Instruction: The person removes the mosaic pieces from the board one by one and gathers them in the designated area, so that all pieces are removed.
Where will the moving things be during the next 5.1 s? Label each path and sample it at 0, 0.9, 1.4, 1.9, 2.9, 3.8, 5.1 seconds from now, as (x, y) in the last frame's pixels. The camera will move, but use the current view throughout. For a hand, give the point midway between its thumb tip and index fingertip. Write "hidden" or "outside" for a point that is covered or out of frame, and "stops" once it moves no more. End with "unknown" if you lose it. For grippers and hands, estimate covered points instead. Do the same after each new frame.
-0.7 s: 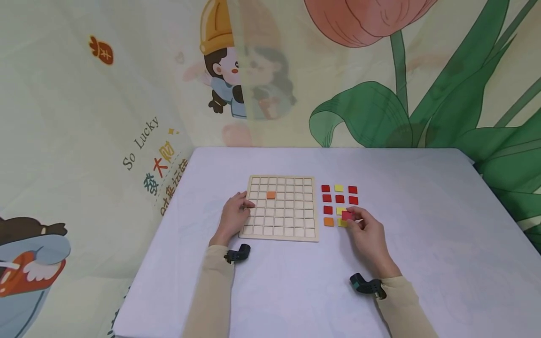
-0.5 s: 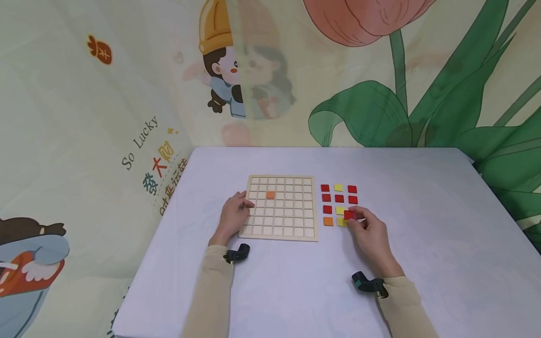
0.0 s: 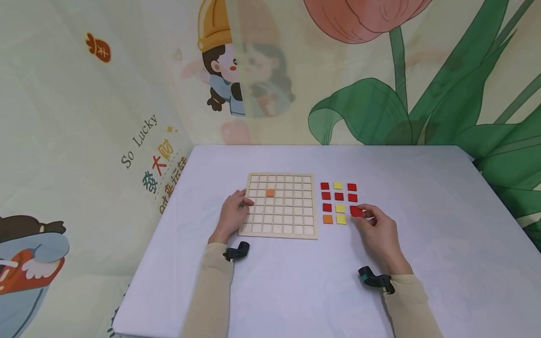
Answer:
right hand: (357, 213) (359, 219) (357, 222) (358, 222) (358, 212) (301, 203) (270, 193)

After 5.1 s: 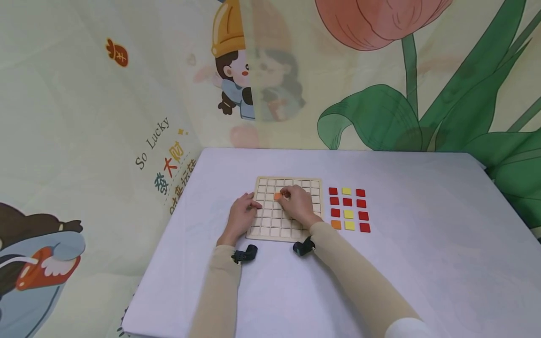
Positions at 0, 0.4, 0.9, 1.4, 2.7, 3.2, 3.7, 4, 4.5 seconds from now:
orange square mosaic tile: (277, 197) (277, 197) (278, 197) (278, 197) (293, 198) (309, 204) (326, 209) (336, 210) (357, 211)
right hand: (278, 197) (277, 197) (278, 197) (277, 196) (292, 199) (309, 203) (326, 208) (336, 210) (360, 210)

